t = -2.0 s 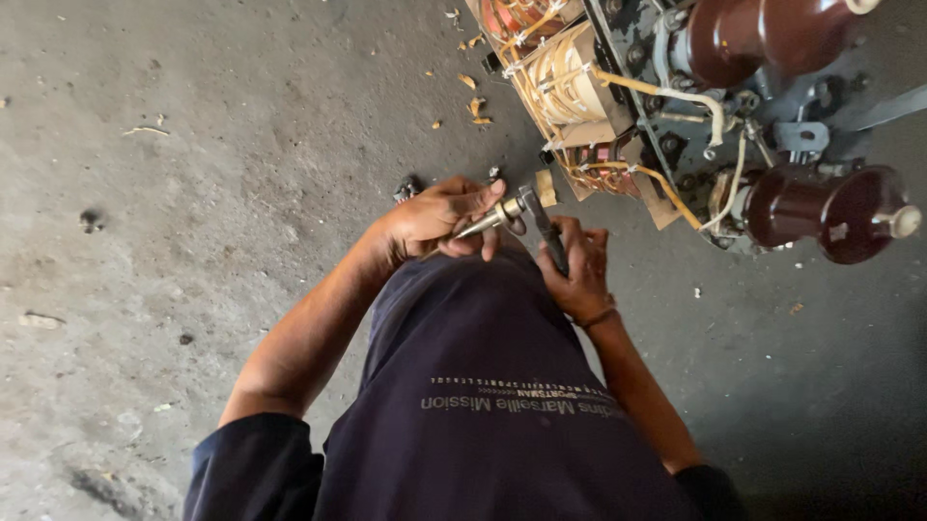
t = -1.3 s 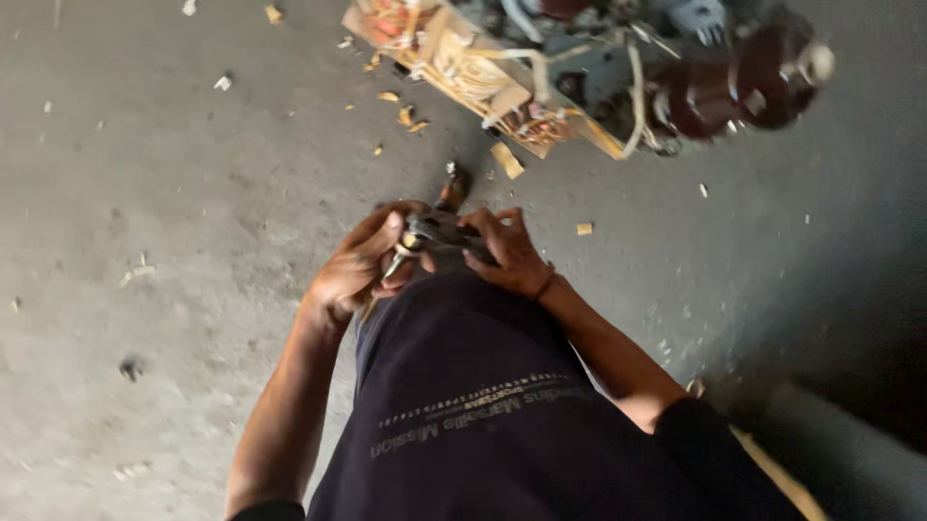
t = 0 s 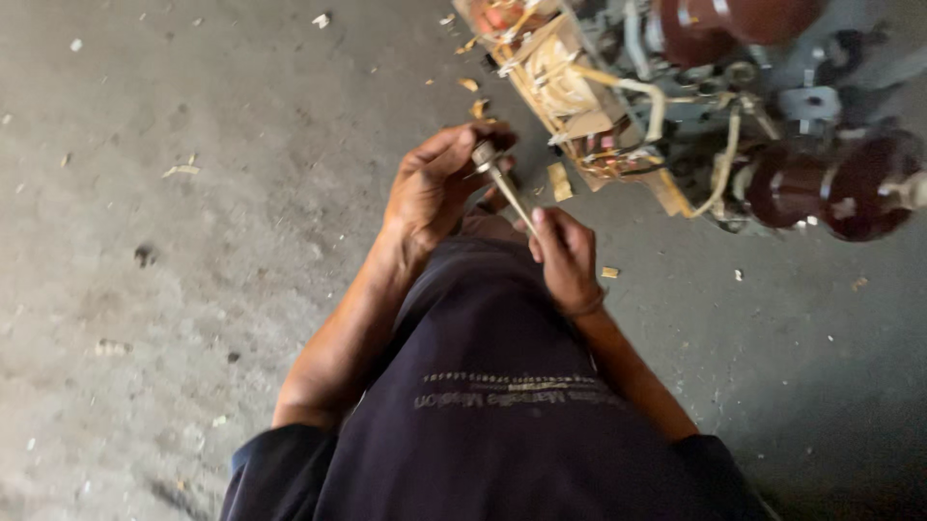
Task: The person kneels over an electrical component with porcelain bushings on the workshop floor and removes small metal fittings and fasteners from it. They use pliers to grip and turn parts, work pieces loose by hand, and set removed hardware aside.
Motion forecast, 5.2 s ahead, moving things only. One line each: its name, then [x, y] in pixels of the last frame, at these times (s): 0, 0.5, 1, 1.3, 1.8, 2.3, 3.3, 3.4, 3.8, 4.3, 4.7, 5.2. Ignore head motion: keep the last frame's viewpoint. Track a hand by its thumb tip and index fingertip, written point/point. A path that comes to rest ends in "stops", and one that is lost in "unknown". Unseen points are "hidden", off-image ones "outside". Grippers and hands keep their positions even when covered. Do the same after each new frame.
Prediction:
brass threaded rod with collar: [503, 184] [514, 172] [517, 199] [534, 201] [509, 170] [472, 153] [433, 139] [430, 141] [421, 144] [444, 162] [441, 132] [442, 132]
left hand: [460, 138]/[484, 129] [450, 123]/[474, 114] [476, 142]/[495, 136] [502, 149]/[518, 141] [480, 123]/[501, 120] [439, 96]/[458, 93] [406, 89]/[423, 84] [398, 87]/[421, 85] [380, 89]/[396, 88] [364, 78]/[383, 84] [405, 113]/[424, 122] [393, 116]/[412, 120]
right hand: [539, 216]/[524, 226] [560, 219]/[557, 200] [532, 207]/[521, 240] [542, 208]/[542, 228] [530, 181]/[515, 194] [487, 161]/[488, 202] [447, 157]/[452, 191] [447, 163]/[454, 200] [435, 164]/[449, 190] [411, 162]/[439, 166] [411, 138]/[429, 127] [407, 141]/[427, 132]

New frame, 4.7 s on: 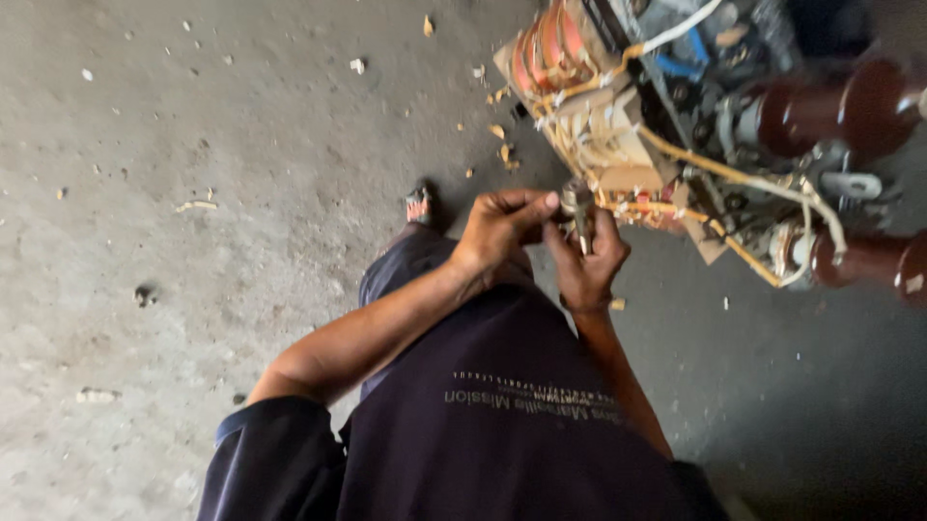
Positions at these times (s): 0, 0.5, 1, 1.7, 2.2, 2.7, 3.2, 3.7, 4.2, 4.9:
brass threaded rod with collar: [581, 217] [596, 215] [587, 215] [581, 223] [574, 228] [581, 251] [609, 255] [653, 255] [678, 246] [723, 243]
small metal ring fitting: hidden [559, 217] [554, 220] [546, 225] hidden hidden hidden [562, 238] [595, 252] [614, 264]
left hand: [550, 200]/[561, 206] [547, 205]/[558, 206] [551, 219]/[559, 210] [536, 221]/[543, 215] [538, 231]/[541, 229] [504, 257]/[505, 249] [518, 255]/[525, 245] [549, 241]/[561, 231] [582, 251]/[591, 241] [605, 265]/[613, 256]
right hand: [550, 220]/[567, 211] [554, 226]/[571, 218] [559, 227]/[569, 218] [552, 233]/[563, 238] [547, 241]/[556, 234] [511, 271]/[531, 252] [523, 271]/[541, 256] [626, 266]/[609, 270] [642, 253]/[624, 255] [707, 253]/[715, 254]

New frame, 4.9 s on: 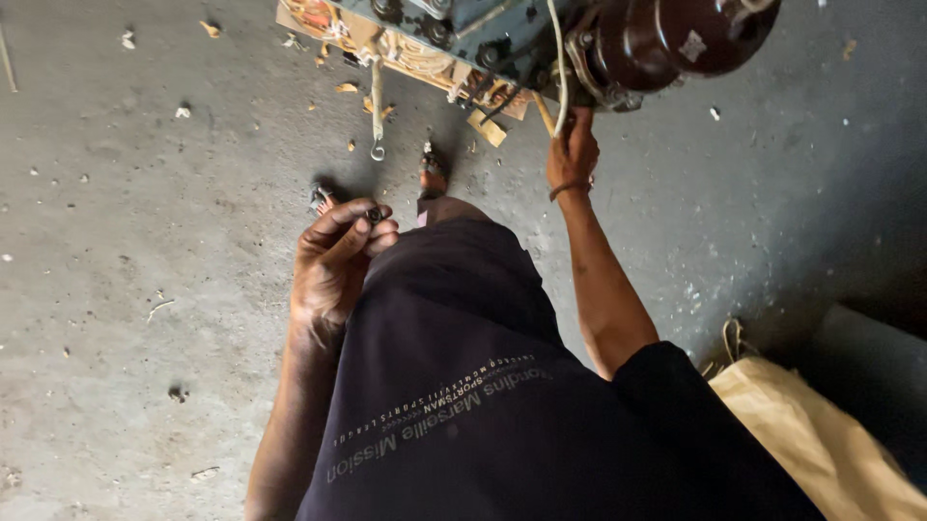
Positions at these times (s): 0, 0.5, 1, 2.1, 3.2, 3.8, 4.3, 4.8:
metal pliers: [510, 90] [510, 90] [510, 90] [528, 131] [465, 172] [473, 190] [478, 186] [493, 186]
brass threaded rod with collar: [497, 110] [549, 81] [514, 107] stops
small metal ring fitting: [374, 214] [394, 212] [396, 195] [369, 183] [398, 195] [399, 205] stops
left hand: [360, 222]/[368, 205] [383, 225]/[384, 207] [376, 205]/[390, 183] [352, 191]/[366, 183] [382, 203]/[393, 194] [391, 214]/[398, 202] [390, 222]/[386, 196] [395, 224]/[392, 204]
right hand: [558, 107]/[571, 102] [553, 97]/[581, 89] [494, 142]/[502, 144] [504, 184]/[513, 153] [497, 182]/[493, 138] [494, 196]/[506, 177] [481, 215]/[497, 202] [480, 225]/[493, 212]

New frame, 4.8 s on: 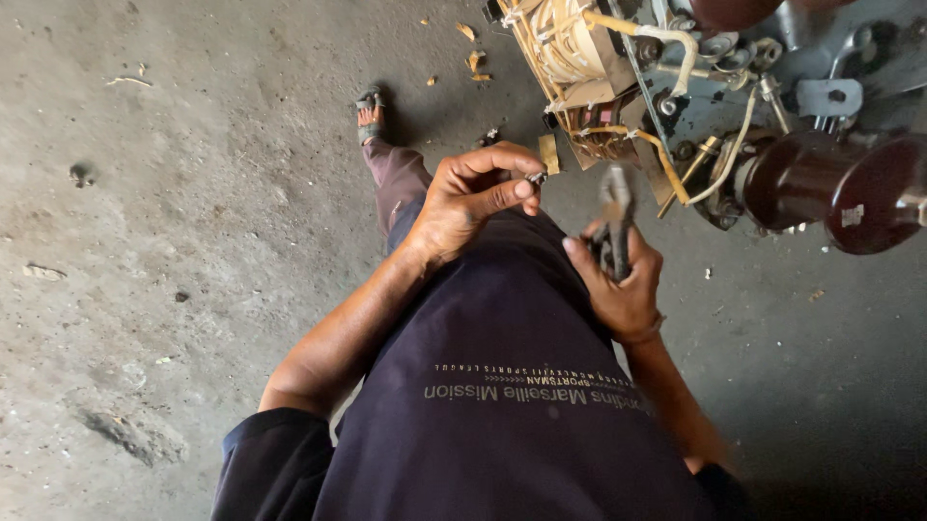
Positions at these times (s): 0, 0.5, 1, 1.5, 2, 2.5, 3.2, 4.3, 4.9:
metal pliers: [616, 217] [658, 205] [655, 212] [675, 185] [595, 204] [592, 201] [583, 207] [603, 196] [564, 201]
small metal ring fitting: [536, 178] [549, 198] [555, 198] [556, 191] [543, 169] [545, 170] [545, 170] hidden [530, 146]
left hand: [526, 188]/[538, 170] [532, 204]/[542, 193] [538, 200]/[548, 187] [544, 207]/[554, 201] [531, 184]/[529, 176] [534, 186]/[533, 176] [539, 173]/[522, 187] [527, 177]/[523, 210] [521, 146]/[533, 136]
right hand: [570, 239]/[588, 237] [554, 211]/[584, 197] [556, 211]/[590, 198] [565, 201]/[594, 184] [597, 242]/[625, 208] [606, 252]/[638, 206] [583, 231]/[615, 211] [607, 185]/[629, 181] [567, 258]/[553, 232]

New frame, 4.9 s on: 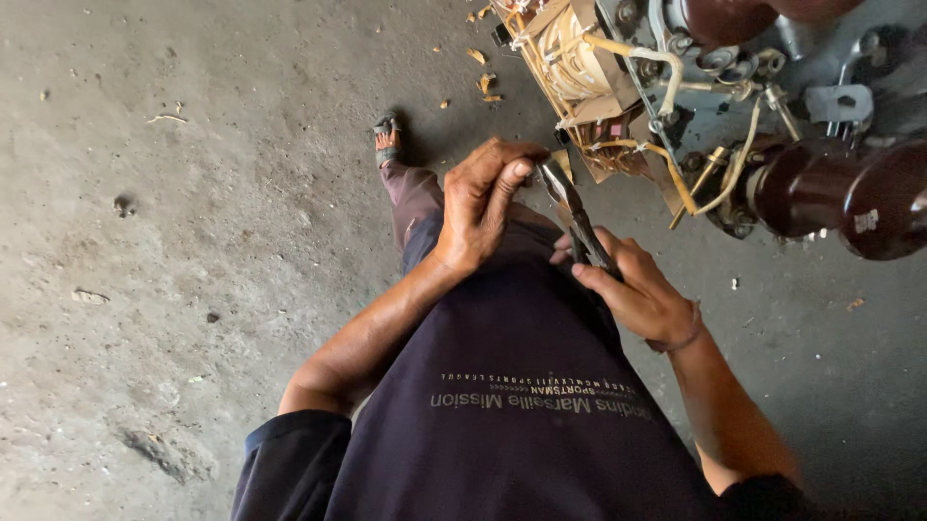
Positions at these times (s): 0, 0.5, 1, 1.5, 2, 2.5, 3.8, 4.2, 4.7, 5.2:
metal pliers: [572, 214] [566, 222] [550, 226] [642, 181] [654, 153] [676, 149] stops
small metal ring fitting: [536, 164] hidden hidden hidden hidden [521, 174] hidden hidden [530, 199] hidden
cream sleeved wire with loop end: [653, 55] [653, 55] [653, 55] [653, 55] [653, 55] [653, 55] [653, 55] [653, 55] [653, 55] [642, 79]
left hand: [527, 164]/[538, 154] [528, 167]/[534, 149] [443, 130]/[464, 141] [451, 153]/[468, 169] [479, 160]/[477, 191] [516, 168]/[515, 199] [521, 213]/[544, 160] [508, 208]/[538, 159] [523, 201]/[533, 192] [514, 134]/[532, 128]
right hand: [578, 270]/[564, 245] [568, 267]/[566, 248] [569, 267]/[583, 233] [636, 178]/[626, 176] [647, 109]/[654, 117] [526, 187]/[534, 176] [536, 214]/[534, 209] [532, 213]/[540, 196] [530, 208]/[543, 198] [635, 118]/[645, 83]

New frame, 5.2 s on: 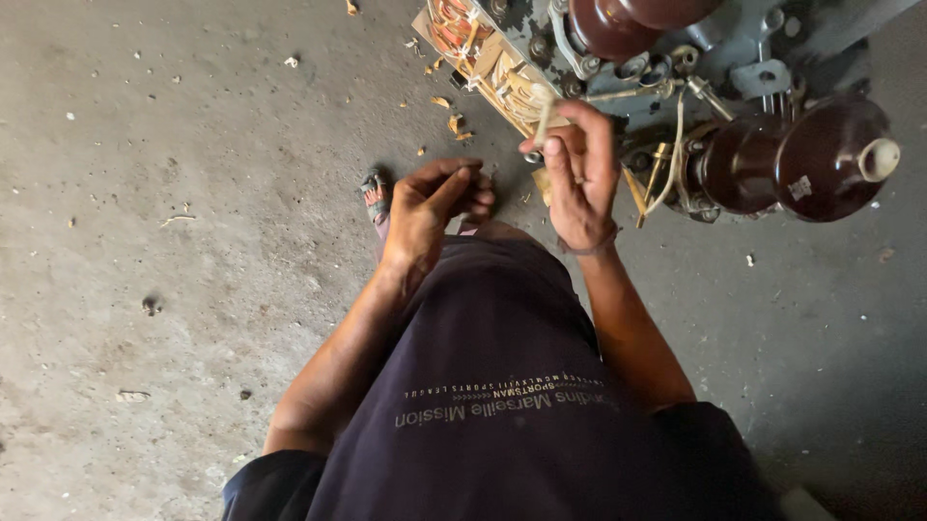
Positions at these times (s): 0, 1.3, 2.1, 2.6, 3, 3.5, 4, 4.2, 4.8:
small metal ring fitting: hidden [498, 188] [491, 189] [497, 181] [493, 168] [502, 163] [503, 170] [502, 161] [493, 148]
cream sleeved wire with loop end: [546, 107] [514, 146] [526, 120] [522, 119] [529, 118] [527, 106] [540, 109] [542, 100] [539, 90]
left hand: [462, 173]/[478, 164] [485, 195]/[500, 198] [477, 196]/[494, 181] [487, 185]/[501, 183] [485, 180]/[490, 167] [488, 171]/[503, 153] [495, 176]/[502, 167] [490, 174]/[511, 158] [486, 162]/[500, 143]
right hand: [556, 139]/[557, 107] [503, 170]/[521, 140] [491, 183]/[506, 170] [495, 181]/[510, 174] [502, 168]/[519, 168] [521, 151]/[528, 149] [519, 157]/[533, 153] [517, 149]/[534, 144] [540, 131]/[546, 116]

